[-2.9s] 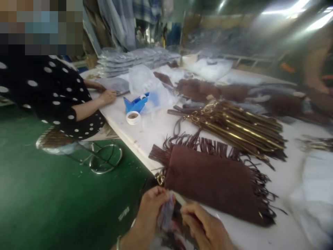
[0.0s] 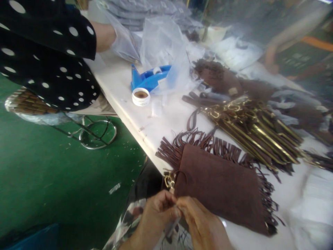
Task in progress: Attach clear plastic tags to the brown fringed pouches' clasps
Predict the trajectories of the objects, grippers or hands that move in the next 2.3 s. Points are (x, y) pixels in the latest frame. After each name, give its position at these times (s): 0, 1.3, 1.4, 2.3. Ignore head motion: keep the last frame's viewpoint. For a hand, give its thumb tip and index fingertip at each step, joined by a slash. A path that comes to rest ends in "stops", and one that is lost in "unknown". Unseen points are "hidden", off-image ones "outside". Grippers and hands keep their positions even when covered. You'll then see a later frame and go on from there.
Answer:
small clear plastic sleeve: (173, 224) (176, 222) (176, 222) (179, 212)
left hand: (183, 211)/(177, 206) (178, 201)/(173, 206) stops
right hand: (186, 208)/(178, 210) (189, 207)/(188, 210) (189, 209)/(186, 210) (180, 216)/(178, 208)

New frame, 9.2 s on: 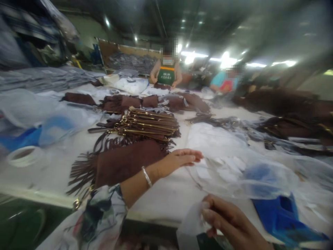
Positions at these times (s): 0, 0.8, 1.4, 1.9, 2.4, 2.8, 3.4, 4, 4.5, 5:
brown fringed pouch with wrist strap: (125, 162) (125, 162) (125, 164) (113, 164) (112, 165) (119, 165) (125, 164) (122, 163) stops
small clear plastic sleeve: (191, 226) outside outside outside outside outside (66, 231) (68, 213) (65, 222) (54, 238)
left hand: (193, 162)/(202, 159) outside outside outside outside outside (65, 233)/(70, 234) (74, 209)/(78, 212) (68, 209)/(78, 210) (64, 214)/(69, 220)
right hand: (206, 210)/(206, 222) outside (55, 226)/(72, 223) (36, 245)/(54, 240) (33, 249)/(46, 249) (77, 230)/(68, 217) (85, 198)/(81, 194) (86, 196)/(77, 197) (83, 193)/(81, 200) (83, 195)/(80, 192)

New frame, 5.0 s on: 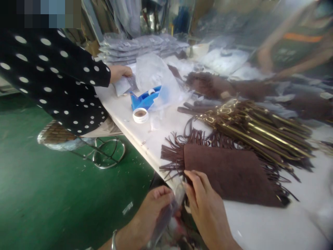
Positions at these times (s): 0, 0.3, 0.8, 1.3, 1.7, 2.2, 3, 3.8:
brown fringed pouch with wrist strap: (226, 172) (223, 173) (222, 176) (218, 183) (221, 189) (224, 185) (224, 180) (224, 183)
small clear plastic sleeve: (169, 210) (171, 211) (168, 224) (157, 234) (155, 244) (161, 238) (164, 235) (174, 226)
left hand: (177, 195)/(175, 198) (175, 197)/(173, 196) (171, 204)/(174, 208) (170, 205)/(170, 207) (170, 210)/(170, 213) (171, 210)/(171, 213) (172, 204)/(171, 210) (174, 209)/(175, 216)
right hand: (191, 186)/(185, 179) (182, 212)/(181, 207) (180, 214)/(177, 210) (173, 213)/(177, 211) (174, 217)/(175, 218) (174, 218)/(174, 218) (177, 213)/(178, 212) (180, 224)/(176, 217)

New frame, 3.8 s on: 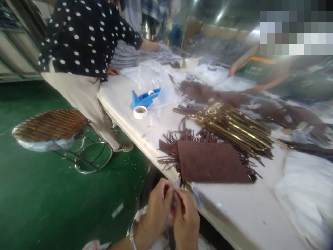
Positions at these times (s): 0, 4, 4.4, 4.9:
small clear plastic sleeve: (172, 200) (163, 203) (165, 203) (165, 201)
right hand: (177, 198)/(173, 194) (188, 201)/(184, 209) (178, 191)/(171, 194) (176, 190)/(174, 189)

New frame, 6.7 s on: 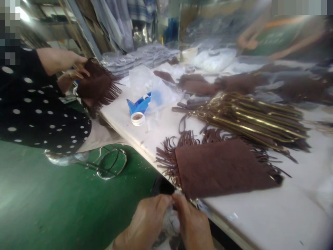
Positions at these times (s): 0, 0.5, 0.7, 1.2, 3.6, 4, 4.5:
small clear plastic sleeve: (170, 218) (169, 215) (164, 217) (158, 222) (175, 226) (165, 237) (165, 240)
left hand: (167, 210)/(174, 204) (167, 200)/(175, 200) (168, 196)/(172, 201) (170, 200)/(170, 202) unknown
right hand: (184, 211)/(173, 200) (181, 206)/(174, 199) (181, 207)/(174, 200) (182, 210)/(173, 203) (189, 211)/(182, 198) (183, 222)/(179, 214) (180, 226)/(172, 217)

